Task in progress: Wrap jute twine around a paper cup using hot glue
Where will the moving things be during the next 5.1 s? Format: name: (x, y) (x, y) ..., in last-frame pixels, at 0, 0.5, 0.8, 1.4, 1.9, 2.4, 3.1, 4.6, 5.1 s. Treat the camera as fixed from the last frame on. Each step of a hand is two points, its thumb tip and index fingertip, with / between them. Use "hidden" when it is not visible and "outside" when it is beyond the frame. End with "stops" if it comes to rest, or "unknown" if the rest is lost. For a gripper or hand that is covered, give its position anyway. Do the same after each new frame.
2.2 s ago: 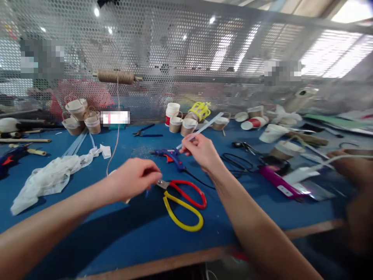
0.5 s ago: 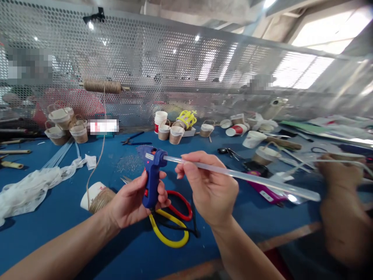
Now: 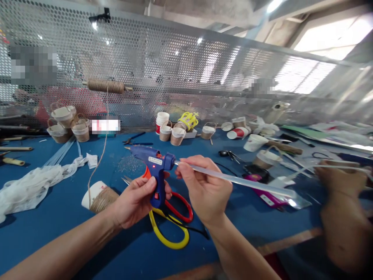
blue hot glue gun: (155, 162) (152, 157) (151, 157) (151, 157) (156, 157) (159, 156) (156, 187) (154, 193) (155, 194)
translucent glue stick: (228, 178) (217, 170) (211, 167) (198, 163) (194, 165) (201, 163) (202, 190) (195, 197) (196, 199)
paper cup partly wrapped in twine: (100, 198) (100, 198) (100, 198) (100, 198) (100, 198) (107, 194) (114, 188) stops
left hand: (158, 179)/(168, 178) (160, 176)/(166, 175) (161, 176)/(165, 177) (160, 176)/(163, 171) (162, 187)/(164, 192) (96, 206)/(98, 197) (111, 195)/(118, 188) stops
right hand: (181, 164)/(181, 162) (182, 162)/(184, 161) (180, 156)/(181, 160) (179, 153)/(177, 160) (154, 162)/(149, 168) (146, 169)/(146, 167) (144, 198)/(140, 196) (141, 198)/(142, 202) (141, 198)/(142, 203)

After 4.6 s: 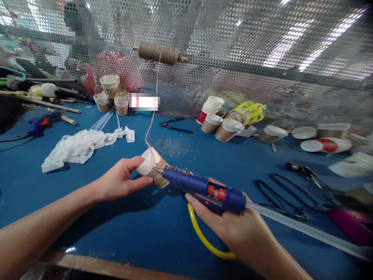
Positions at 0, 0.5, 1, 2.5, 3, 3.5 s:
blue hot glue gun: (205, 191) (206, 193) (211, 188) (218, 184) (217, 186) (213, 187)
translucent glue stick: (303, 229) (305, 233) (314, 229) (322, 217) (323, 220) (317, 224)
right hand: (191, 193)/(189, 197) (191, 193)/(189, 198) (194, 190)/(193, 196) (211, 193)/(192, 187) (214, 197)/(191, 189) (205, 193)/(194, 188)

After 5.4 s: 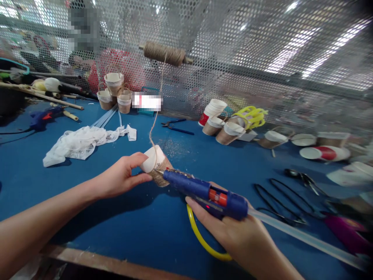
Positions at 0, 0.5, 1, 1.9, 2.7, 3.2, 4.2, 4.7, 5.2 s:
blue hot glue gun: (206, 194) (215, 187) (216, 177) (194, 151) (197, 154) stops
translucent glue stick: (306, 238) (317, 229) (319, 208) (222, 149) (221, 150) stops
paper cup partly wrapped in twine: (157, 165) (158, 166) (160, 166) (157, 162) (161, 176) (164, 183) (165, 184) (160, 183) (158, 185)
jute twine strand: (153, 125) (153, 126) (154, 124) (152, 120) (185, 128) (189, 135) (180, 133) (172, 135) (170, 137)
left hand: (152, 176)/(156, 175) (151, 176)/(157, 173) (152, 177)/(158, 173) (148, 172)/(152, 167) (155, 186)/(161, 179) (156, 194)/(160, 189) (154, 197)/(160, 192) (162, 202)/(162, 186) (155, 203)/(159, 188)
right hand: (195, 193)/(189, 200) (202, 192)/(195, 190) (200, 183)/(194, 186) (195, 153)/(203, 162) (174, 155)/(178, 161) (179, 160)/(182, 167) (175, 162)/(176, 169) (168, 166)/(169, 173) (165, 169)/(166, 174)

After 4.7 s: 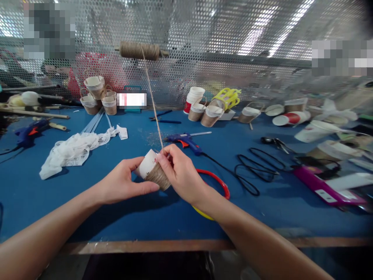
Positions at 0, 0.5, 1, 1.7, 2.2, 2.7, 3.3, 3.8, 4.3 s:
paper cup partly wrapped in twine: (155, 170) (154, 172) (157, 171) (148, 170) (154, 171) (162, 186) (164, 230) (158, 166) (157, 162)
jute twine strand: (158, 126) (157, 128) (159, 127) (152, 134) (149, 130) (154, 119) (129, 152) (121, 132) (121, 136)
left hand: (159, 185)/(157, 173) (153, 187)/(156, 175) (154, 188)/(161, 175) (154, 173)/(153, 175) (155, 172)/(153, 174) (167, 192)/(166, 193) (141, 273)/(162, 239) (152, 170)/(156, 163) (153, 169)/(155, 168)
right hand: (160, 154)/(162, 160) (157, 157)/(160, 162) (160, 151)/(163, 159) (152, 165)/(155, 169) (157, 140)/(156, 146) (149, 83)/(142, 84) (146, 201)/(151, 205) (170, 129)/(166, 133) (184, 145)/(185, 141)

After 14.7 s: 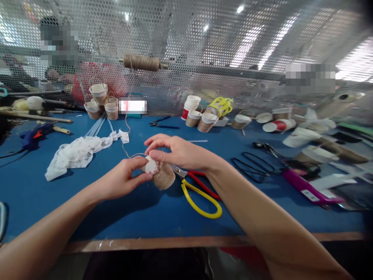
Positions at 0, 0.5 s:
jute twine strand: (126, 146) (146, 143)
right hand: (151, 152)/(150, 155) (161, 151)/(165, 152)

